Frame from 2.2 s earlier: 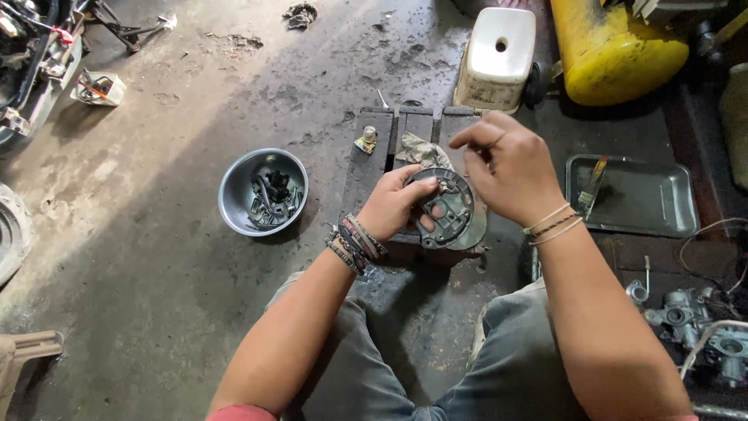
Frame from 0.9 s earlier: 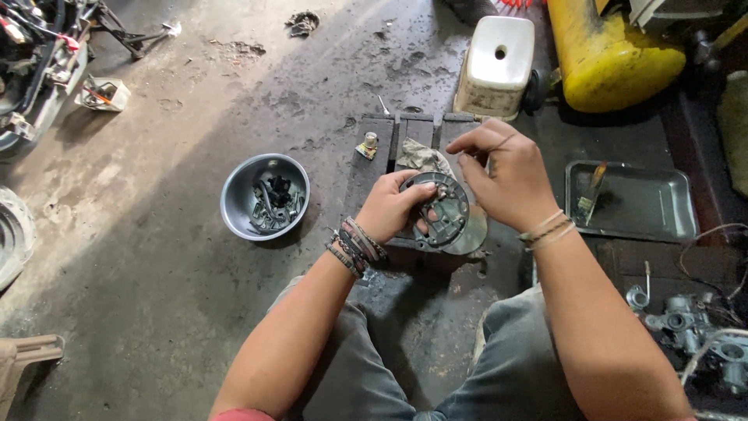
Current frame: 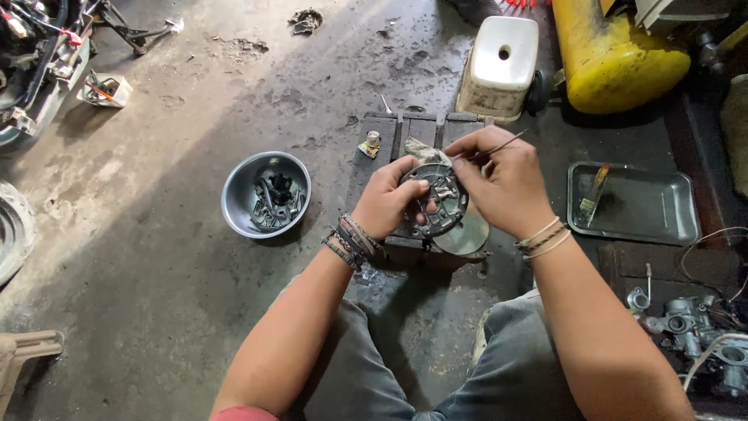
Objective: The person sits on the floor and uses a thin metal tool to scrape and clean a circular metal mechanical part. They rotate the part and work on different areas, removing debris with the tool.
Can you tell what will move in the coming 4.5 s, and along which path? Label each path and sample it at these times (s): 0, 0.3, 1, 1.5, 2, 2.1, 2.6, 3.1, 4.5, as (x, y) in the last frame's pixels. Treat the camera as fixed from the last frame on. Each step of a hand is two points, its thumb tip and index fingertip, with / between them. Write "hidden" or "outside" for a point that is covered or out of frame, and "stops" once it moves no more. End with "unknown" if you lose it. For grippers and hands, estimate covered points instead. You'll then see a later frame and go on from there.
thin metal scraping tool: (486, 151) (497, 148) (490, 150) (491, 144) (488, 142) (499, 134) (491, 141) (492, 141) (476, 158)
right hand: (459, 162)/(450, 156) (467, 154)/(458, 147) (459, 157)/(448, 149) (471, 155)/(458, 145) (461, 159)/(449, 149) (474, 156)/(460, 147) (458, 160)/(448, 150) (473, 142)/(460, 136) (456, 171)/(441, 159)

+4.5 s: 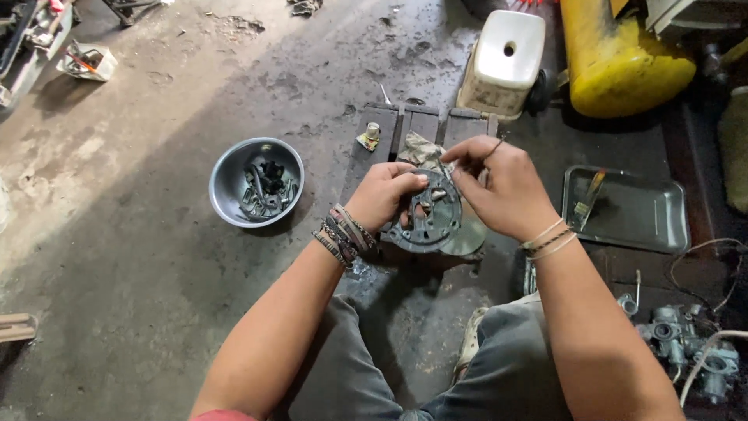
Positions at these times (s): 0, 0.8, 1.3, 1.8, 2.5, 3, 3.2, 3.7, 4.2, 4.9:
round gray metal plate with cutouts: (425, 209) (422, 206) (427, 203) (413, 206) (410, 215) (411, 205) (411, 202) (418, 200) (420, 198) (435, 176)
thin metal scraping tool: (482, 158) (476, 158) (496, 152) (480, 164) (472, 172) (481, 162) (476, 161) (479, 159) (524, 136) (511, 146)
left hand: (427, 180)/(428, 183) (428, 176)/(425, 180) (432, 176)/(430, 182) (425, 175)/(421, 178) (423, 184)/(423, 187) (423, 177)/(420, 180) (426, 178)/(422, 180) (430, 174)/(426, 179) (416, 178)/(423, 169) (431, 164)/(428, 148)
right hand: (460, 170)/(446, 157) (458, 176)/(442, 165) (466, 167)/(451, 155) (453, 176)/(442, 170) (450, 194)/(443, 190) (461, 184)/(454, 177) (453, 188)/(448, 178) (456, 180)/(451, 168) (483, 144)/(479, 130) (462, 144)/(463, 139)

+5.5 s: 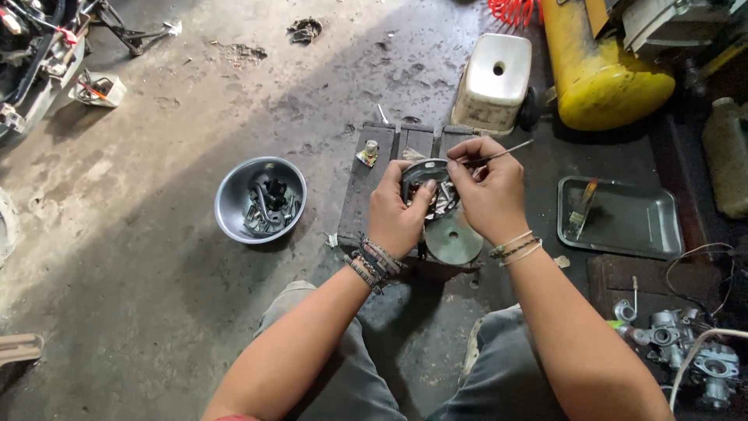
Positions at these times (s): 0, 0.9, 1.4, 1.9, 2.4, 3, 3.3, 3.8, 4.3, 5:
round gray metal plate with cutouts: (431, 189) (429, 191) (427, 190) (424, 196) (423, 198) (422, 197) (421, 197) (415, 209) (420, 212) (425, 215)
thin metal scraping tool: (493, 154) (494, 153) (493, 151) (474, 164) (470, 166) (467, 164) (465, 164) (465, 171) (471, 168) (473, 170)
left hand: (429, 180)/(419, 168) (427, 180)/(418, 170) (424, 177)/(416, 168) (424, 180)/(417, 160) (419, 182)/(414, 160) (421, 183)/(415, 161) (420, 181)/(416, 160) (421, 192)/(424, 173) (429, 196)/(425, 176) (429, 201)/(427, 180)
right hand: (454, 164)/(450, 158) (454, 164)/(452, 158) (461, 160)/(457, 155) (453, 174)/(444, 163) (444, 176)/(434, 165) (448, 172)/(438, 160) (444, 174)/(433, 155) (441, 183)/(430, 168) (447, 179)/(439, 166) (448, 183)/(437, 170)

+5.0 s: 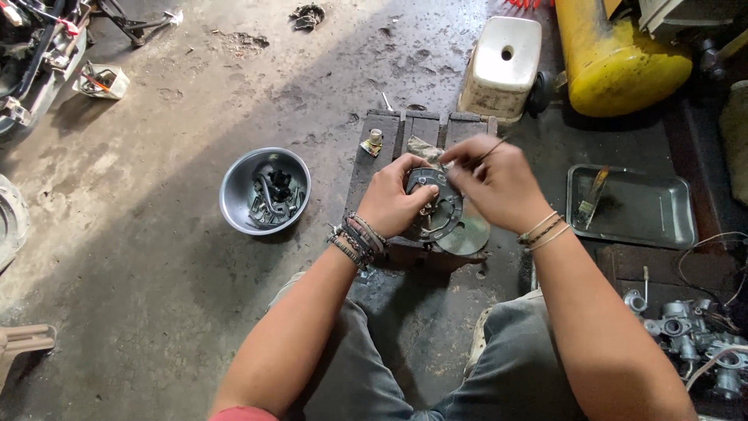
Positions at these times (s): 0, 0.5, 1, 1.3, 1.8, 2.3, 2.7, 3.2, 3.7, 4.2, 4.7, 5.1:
round gray metal plate with cutouts: (430, 205) (431, 195) (432, 181) (430, 180) (430, 175) (434, 179) (429, 173) (435, 176) (438, 188) (428, 191) (433, 208) (434, 210)
thin metal scraping tool: (480, 158) (489, 147) (491, 145) (498, 141) (491, 143) (495, 140) (504, 139) (494, 144) (492, 140) (489, 147) (475, 159) (476, 155)
left hand: (434, 191)/(432, 169) (432, 188)/(429, 164) (429, 177)/(421, 156) (430, 175)/(420, 153) (431, 173)/(419, 153) (433, 176)/(423, 156) (428, 168)/(418, 150) (436, 174)/(427, 153) (435, 177)/(430, 157) (424, 177)/(421, 158) (434, 193)/(437, 173) (435, 199)/(440, 177)
right hand: (454, 172)/(443, 159) (457, 158)/(454, 156) (461, 153)/(458, 146) (465, 148)/(461, 143) (456, 148)/(455, 142) (467, 145)/(462, 140) (469, 140)/(465, 138) (454, 151)/(451, 145) (456, 155)/(454, 146) (462, 158)/(455, 148) (448, 171)/(439, 163) (451, 163)/(443, 155)

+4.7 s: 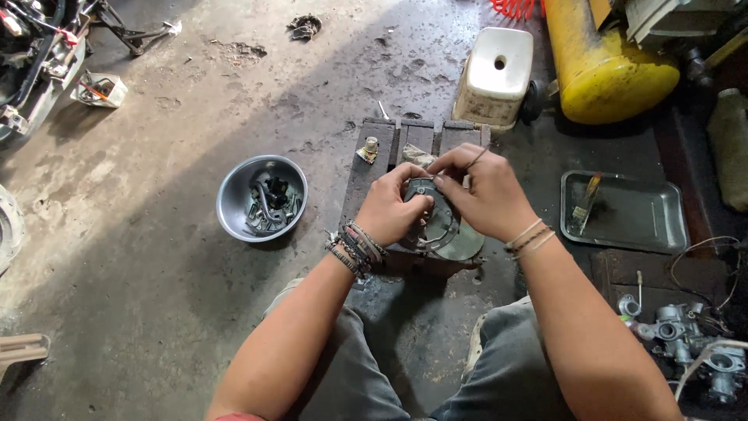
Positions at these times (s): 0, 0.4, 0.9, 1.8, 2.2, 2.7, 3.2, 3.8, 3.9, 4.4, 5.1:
round gray metal plate with cutouts: (428, 214) (429, 215) (430, 223) (434, 232) (430, 230) (433, 206) (425, 186) (432, 198) (430, 198) (433, 197) (435, 180)
thin metal scraping tool: (467, 165) (469, 162) (464, 170) (474, 164) (473, 171) (480, 166) (506, 147) (500, 147) (500, 146) (488, 150) (508, 149)
left hand: (429, 199)/(431, 179) (429, 204)/(434, 183) (434, 209)/(430, 175) (437, 218)/(434, 169) (432, 218)/(434, 164) (433, 195)/(421, 148) (431, 179)/(421, 180) (439, 192)/(427, 192) (439, 191)/(426, 193) (443, 189)/(432, 192) (437, 190)/(429, 173)
right hand: (441, 177)/(433, 169) (445, 169)/(437, 161) (439, 183)/(430, 171) (447, 177)/(441, 170) (451, 191)/(444, 181) (460, 192)/(457, 193) (468, 153)/(462, 138) (457, 159)/(452, 150) (458, 159)/(453, 151) (459, 154)/(453, 146) (480, 135)/(467, 146)

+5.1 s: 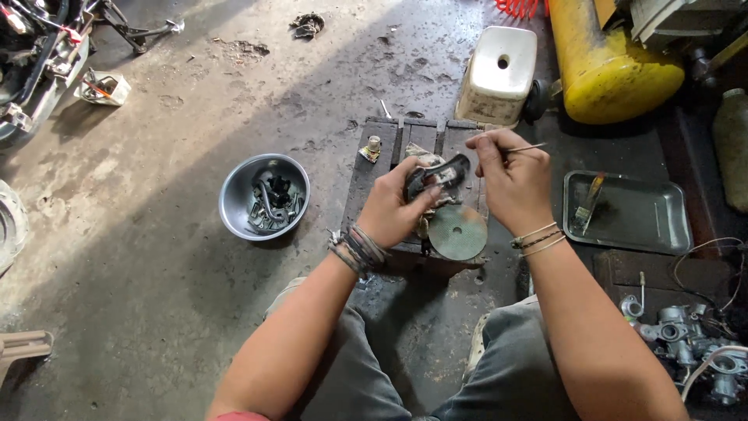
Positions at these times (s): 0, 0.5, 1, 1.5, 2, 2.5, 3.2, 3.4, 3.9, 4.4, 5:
round gray metal plate with cutouts: (437, 180) (433, 148) (433, 172) (430, 173) (443, 177) (434, 194) (416, 167) (418, 162) (431, 176) (433, 184) (440, 187)
thin metal scraping tool: (511, 149) (512, 161) (517, 163) (500, 169) (524, 160) (507, 174) (513, 160) (508, 154) (470, 175) stops
left hand: (439, 190)/(431, 173) (433, 172)/(440, 171) (449, 206)/(395, 110) (462, 213)/(401, 114) (426, 171)/(401, 126) (403, 140)/(439, 173) (370, 141)/(417, 147) (370, 135)/(417, 146) (389, 145)/(427, 157) (401, 151)/(429, 156) (410, 175)/(407, 146)
right hand: (482, 135)/(469, 146) (469, 150)/(465, 159) (473, 158)/(469, 171) (470, 159)/(466, 175) (484, 147)/(476, 156) (466, 158)/(461, 164) (474, 144)/(464, 133) (467, 145)/(469, 133) (446, 171)/(445, 166) stops

